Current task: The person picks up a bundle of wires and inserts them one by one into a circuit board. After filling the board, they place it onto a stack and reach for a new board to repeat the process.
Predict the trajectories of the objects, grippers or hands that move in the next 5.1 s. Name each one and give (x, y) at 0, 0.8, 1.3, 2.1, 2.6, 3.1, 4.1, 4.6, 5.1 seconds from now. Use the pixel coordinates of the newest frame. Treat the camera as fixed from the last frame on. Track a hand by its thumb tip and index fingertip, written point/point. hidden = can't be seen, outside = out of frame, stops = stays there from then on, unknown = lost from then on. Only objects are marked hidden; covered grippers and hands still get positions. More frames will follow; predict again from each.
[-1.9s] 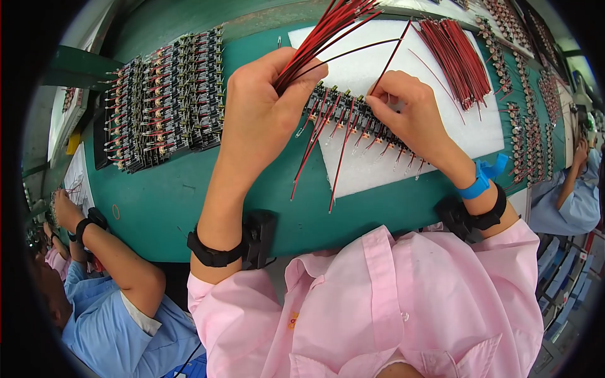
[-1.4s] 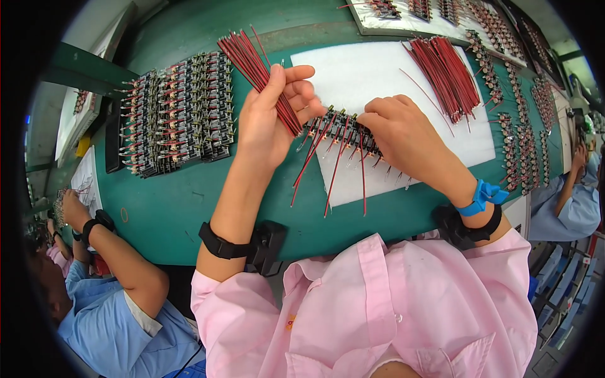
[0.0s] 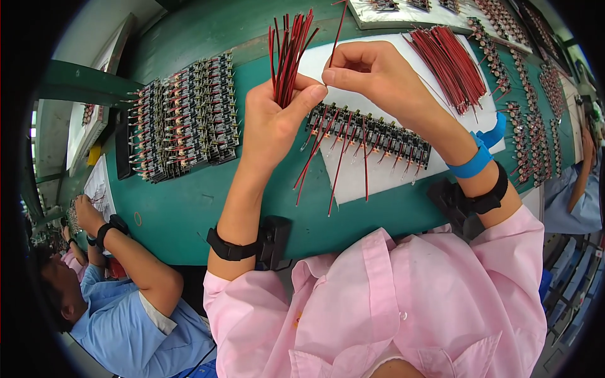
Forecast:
bundle of red and black wires: (286, 64) (307, 70) hidden hidden hidden (302, 74) (298, 74) (295, 74) (259, 87)
red and black wire: (337, 40) (381, 60) (386, 62) (394, 65) (392, 66) (395, 68) (361, 67) (380, 81) (376, 179)
left hand: (325, 89)/(320, 93) (334, 101)/(326, 107) unknown
right hand: (328, 78)/(337, 84) (371, 108)/(381, 110) unknown

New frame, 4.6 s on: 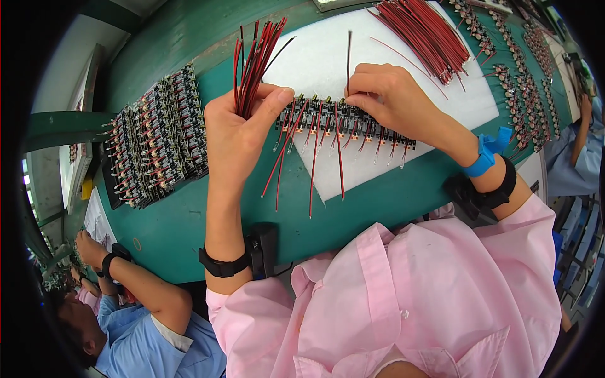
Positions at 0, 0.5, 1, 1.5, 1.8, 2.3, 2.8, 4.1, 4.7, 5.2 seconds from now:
bundle of red and black wires: (252, 73) (221, 94) (244, 56) (274, 47) (290, 49) (307, 59) (273, 56) (265, 55) (225, 71) (237, 55)
red and black wire: (348, 62) (361, 168) (357, 165) stops
red and black wire: hidden hidden hidden outside (323, 3) (325, 24) (370, 51) (380, 80) (359, 165) (359, 165)
left hand: (288, 91)/(283, 99) (223, 74)/(252, 65) (256, 31)/(302, 25) (297, 64)/(307, 76) (315, 75)/(313, 82) (321, 84)/(317, 85) (310, 74)/(301, 82) (306, 70)/(295, 80) (232, 47)/(271, 44) (239, 29)/(284, 23)
right hand: (353, 100)/(359, 96) (369, 109)/(363, 108) (293, 75)/(304, 82) (321, 45)/(327, 56) (323, 56)/(326, 64) (329, 75)/(330, 76) (368, 94)/(375, 95) (375, 106)/(373, 100) (346, 74)/(351, 72) (287, 54)/(298, 60)

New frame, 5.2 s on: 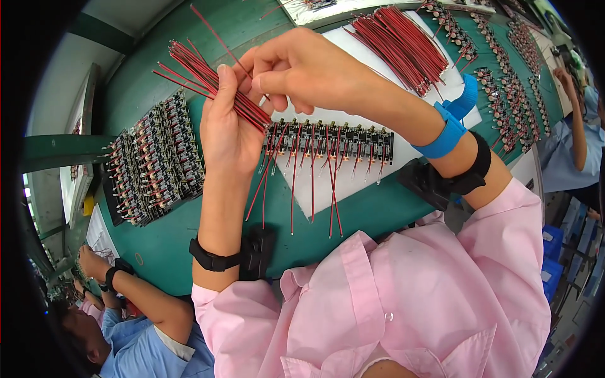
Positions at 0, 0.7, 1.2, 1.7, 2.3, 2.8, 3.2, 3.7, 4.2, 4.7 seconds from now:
bundle of red and black wires: (219, 87) (248, 67) (251, 66) (263, 66) (260, 80) (260, 84) (260, 83) (259, 79) (260, 79) hidden
red and black wire: (227, 49) (284, 33) (292, 43) (293, 49) (347, 75) (355, 79) (357, 79) (359, 76) (358, 76) (356, 87)
left hand: (219, 63)/(260, 53) (281, 87)/(285, 96) (280, 87)/(288, 101) (286, 91)/(289, 99) (294, 93)/(287, 100) stops
right hand: (262, 85)/(273, 90) (288, 79)/(293, 85) (288, 80)/(295, 87) (291, 83)/(301, 90) (355, 117)/(362, 116) (360, 120)/(366, 119) (360, 118)/(367, 117) (359, 122)/(363, 118) stops

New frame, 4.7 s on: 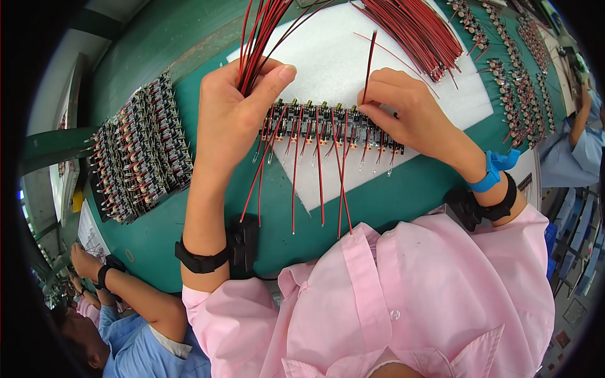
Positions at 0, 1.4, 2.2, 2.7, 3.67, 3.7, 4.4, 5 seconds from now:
bundle of red and black wires: hidden (196, 71) (204, 70) (211, 40) (245, 43) (246, 44) (289, 50) (256, 51)
red and black wire: (370, 66) (357, 176) stops
red and black wire: hidden hidden hidden (250, 15) (310, 1) (310, 2) (370, 45) (412, 55)
right hand: (367, 108)/(370, 103) (252, 84)/(269, 82) (269, 76)/(288, 86) (283, 73)/(293, 81) (295, 54)/(310, 65) (296, 55)/(311, 65) (365, 96)/(372, 96) (395, 109)/(403, 111)

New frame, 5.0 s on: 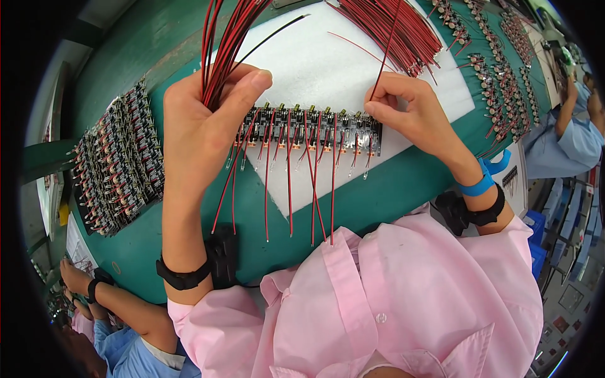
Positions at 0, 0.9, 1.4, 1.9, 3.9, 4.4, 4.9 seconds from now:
red and black wire: (387, 52) (378, 55) (364, 80) (368, 56) (371, 60) (368, 61) (376, 79)

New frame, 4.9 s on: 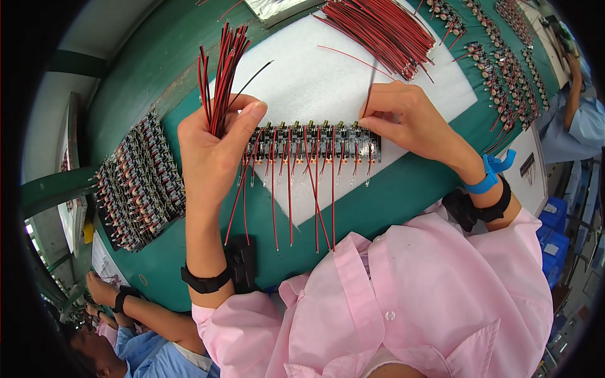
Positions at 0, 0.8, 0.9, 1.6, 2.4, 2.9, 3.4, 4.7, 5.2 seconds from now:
bundle of red and black wires: (221, 85) (190, 111) (188, 109) (178, 111) (191, 82) (243, 83) (202, 92) (202, 87) (202, 87)
red and black wire: (370, 87) (356, 194) stops
red and black wire: hidden hidden hidden (199, 56) (236, 38) (274, 88) (409, 68) (424, 103) (423, 99)
left hand: (261, 106)/(256, 111) (193, 88)/(229, 79) (188, 87)/(225, 71) (177, 84)/(217, 70) (240, 90)/(253, 99) (267, 109)/(268, 107) (247, 102)/(248, 102) stops
right hand: (368, 123)/(371, 118) (359, 119)/(354, 114) (281, 106)/(290, 99) (230, 93)/(244, 99) (239, 77)/(252, 82) (293, 96)/(299, 91) (385, 120)/(387, 119) stops

